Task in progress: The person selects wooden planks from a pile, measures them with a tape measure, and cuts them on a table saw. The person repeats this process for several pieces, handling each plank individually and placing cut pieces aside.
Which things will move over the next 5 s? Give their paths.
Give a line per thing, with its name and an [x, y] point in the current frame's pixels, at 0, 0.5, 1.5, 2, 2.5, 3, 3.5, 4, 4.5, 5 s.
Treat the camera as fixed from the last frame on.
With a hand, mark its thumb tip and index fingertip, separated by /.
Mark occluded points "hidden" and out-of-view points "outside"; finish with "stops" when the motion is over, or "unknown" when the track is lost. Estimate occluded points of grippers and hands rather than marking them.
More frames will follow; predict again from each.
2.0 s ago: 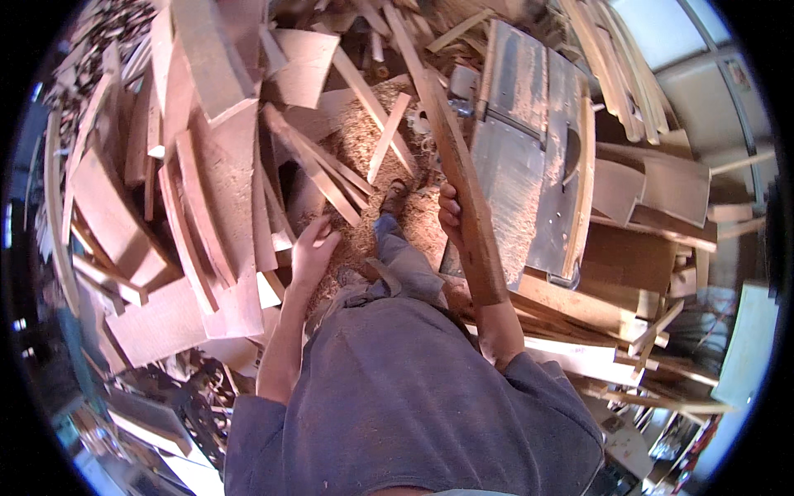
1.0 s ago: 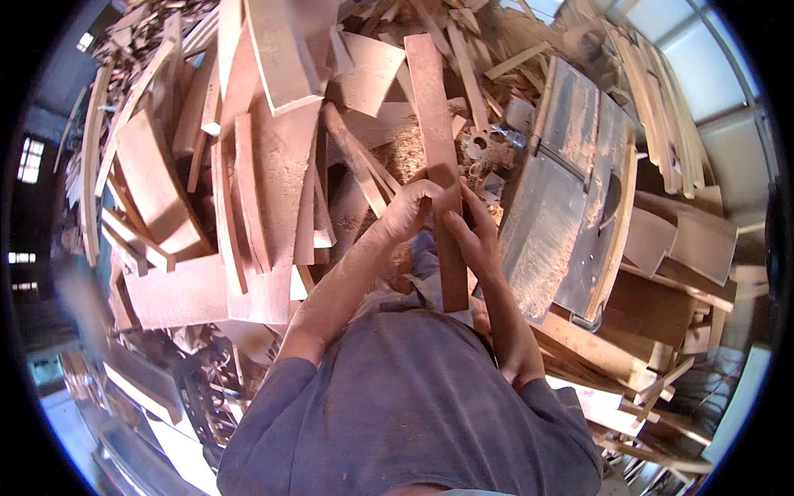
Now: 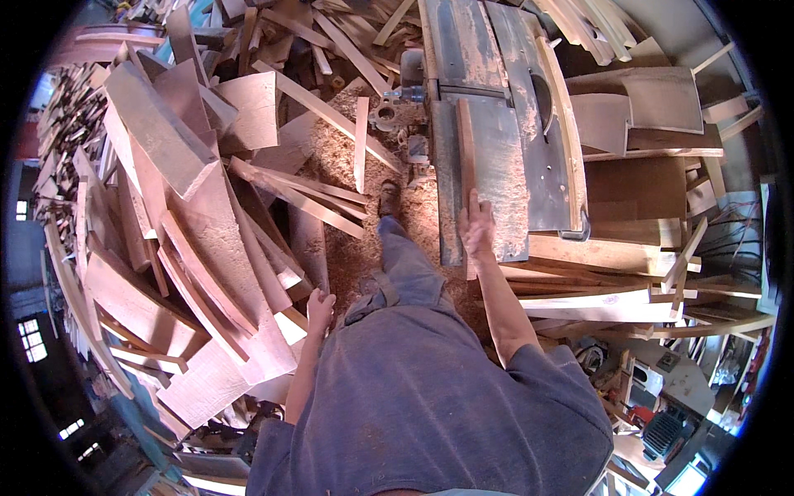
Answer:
narrow brown wooden plank: [469, 186] [466, 167] [460, 106] [457, 63] [458, 36] [397, 136] [372, 202] [478, 188] [470, 189] [466, 161]
left hand: [333, 295]/[326, 300] [335, 296]/[328, 300] [337, 288]/[330, 291] [335, 287]/[328, 291] [338, 280]/[330, 286] [357, 183]/[357, 181] [358, 194]/[364, 190] [331, 273]/[331, 281] [336, 300]/[332, 307] [341, 299]/[336, 305]
right hand: [466, 212]/[474, 191] [463, 189]/[470, 171] [459, 122]/[465, 105] [455, 67]/[460, 55] [454, 41]/[458, 32] [418, 145]/[403, 146] [399, 200]/[380, 213] [472, 206]/[484, 188] [464, 197]/[470, 178] [460, 166]/[464, 147]

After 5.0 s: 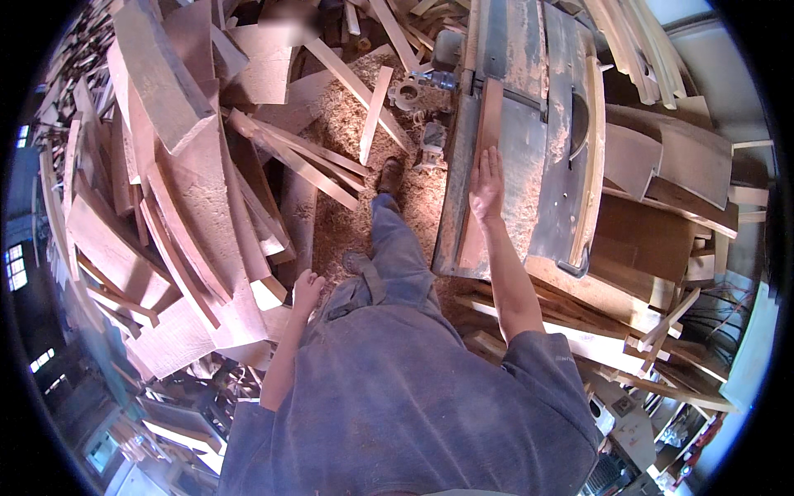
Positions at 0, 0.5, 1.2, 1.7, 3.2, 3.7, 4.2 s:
narrow brown wooden plank: [484, 167] [488, 123] [500, 91] [520, 50] [246, 146] [418, 164] [503, 202]
left hand: [322, 278]/[316, 282] [321, 277]/[313, 284] [329, 267]/[323, 273] [336, 263]/[330, 267] [295, 245]/[294, 216] [350, 244]/[337, 222] [299, 294]/[288, 296]
right hand: [476, 170]/[485, 152] [481, 123]/[487, 108] [495, 71]/[499, 57] [508, 33]/[510, 23] [289, 226]/[287, 192] [418, 181]/[433, 155] [498, 213]/[511, 200]

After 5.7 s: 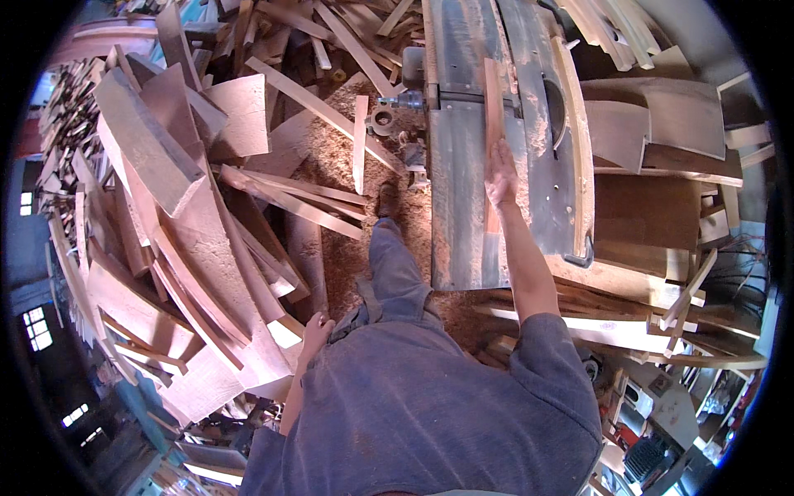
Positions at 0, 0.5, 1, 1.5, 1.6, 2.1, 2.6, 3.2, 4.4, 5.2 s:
narrow brown wooden plank: [495, 143] [484, 86] [477, 56] [485, 45] [500, 47] [286, 173] [200, 328] [196, 317] [192, 319] [210, 306]
narrow reddish wooden plank: [195, 310] [195, 310] [195, 310] [195, 310] [195, 310] [195, 310] [195, 310] [195, 310] [194, 311] [216, 312]
left hand: [331, 322]/[324, 321] [332, 333]/[325, 338] [338, 327]/[332, 333] [347, 323]/[343, 327] [346, 316]/[341, 320] [286, 248]/[293, 239] [216, 310]/[207, 318] [216, 318]/[192, 324] [206, 315]/[183, 313] [224, 337]/[237, 292]
right hand: [492, 160]/[494, 142] [480, 98]/[483, 86] [477, 65]/[477, 58] [485, 54]/[487, 46] [488, 52]/[490, 46] [298, 169]/[294, 160] [361, 233]/[361, 223] [395, 263]/[394, 251] [385, 274]/[382, 261] [216, 305]/[204, 273]

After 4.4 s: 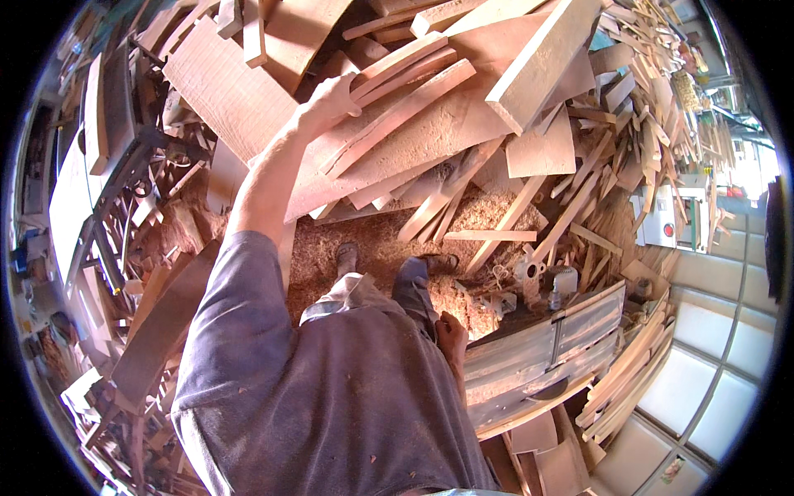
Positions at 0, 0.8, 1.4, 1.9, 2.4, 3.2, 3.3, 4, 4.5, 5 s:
narrow brown wooden plank: [350, 88] [455, 192] [458, 251] [413, 234] [416, 244] [408, 252] [409, 253] [400, 239] [405, 251] [406, 255]
narrow reddish wooden plank: [367, 97] [462, 211] [508, 367] [489, 375] [503, 370] [486, 382] [482, 385] [501, 390] [492, 383] [505, 375]
left hand: [360, 112]/[355, 74] [433, 221]/[460, 218] [437, 277]/[442, 250] [401, 260]/[400, 241] [395, 271]/[395, 252] [390, 278]/[388, 259] [390, 279]/[389, 260] [378, 264]/[379, 246] [383, 277]/[384, 258] [383, 279]/[384, 259]
right hand: [438, 321]/[444, 312] [470, 214]/[500, 199] [506, 361]/[519, 368] [483, 371]/[496, 374] [495, 364]/[508, 364] [475, 382]/[484, 385] [471, 384]/[481, 388] [490, 384]/[499, 387] [480, 383]/[494, 385] [496, 373]/[507, 374]

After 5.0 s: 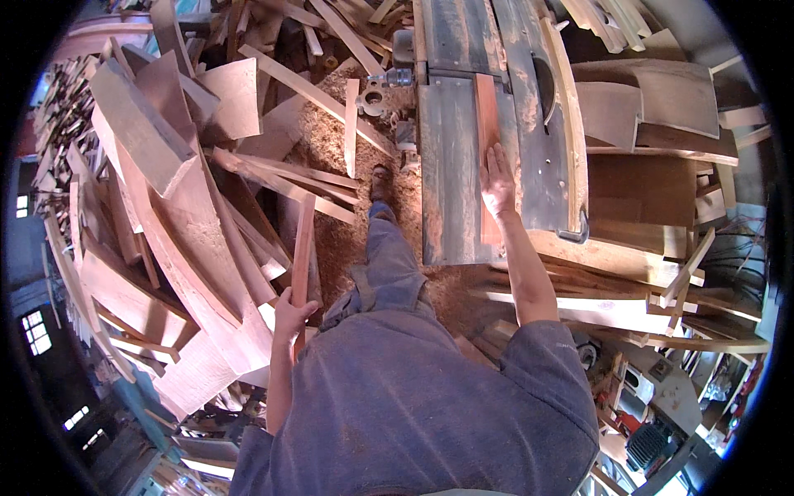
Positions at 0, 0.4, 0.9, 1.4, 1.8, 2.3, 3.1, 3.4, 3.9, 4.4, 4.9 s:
narrow brown wooden plank: [300, 275] [302, 264] [305, 258] [306, 239] [310, 229] [285, 209] [242, 350] [318, 420] [283, 410] [219, 280] [303, 293]
narrow reddish wooden plank: [490, 155] [484, 119] [482, 90] [484, 64] [486, 45] [492, 36] [241, 338] [312, 411] [277, 399] [226, 271] [312, 291]
narrow rough-edged wooden plank: [196, 267] [196, 267] [196, 267] [196, 267] [196, 267] [196, 267] [196, 267] [201, 257] [213, 245] [397, 148] [489, 181]
left hand: [316, 305]/[304, 295] [320, 296]/[301, 284] [320, 290]/[304, 278] [322, 271]/[307, 262] [326, 261]/[308, 252] [307, 227]/[285, 222] [248, 338]/[244, 338] [313, 411]/[314, 412] [281, 396]/[277, 395] [250, 291]/[223, 282] [311, 310]/[298, 300]
right hand: [484, 167]/[491, 150] [479, 127]/[481, 115] [476, 98]/[476, 83] [481, 62]/[482, 55] [483, 43]/[482, 35] [484, 27]/[484, 19] [209, 280]/[204, 264] [200, 268]/[206, 242] [219, 237]/[215, 233] [418, 132]/[391, 141] [478, 186]/[495, 170]

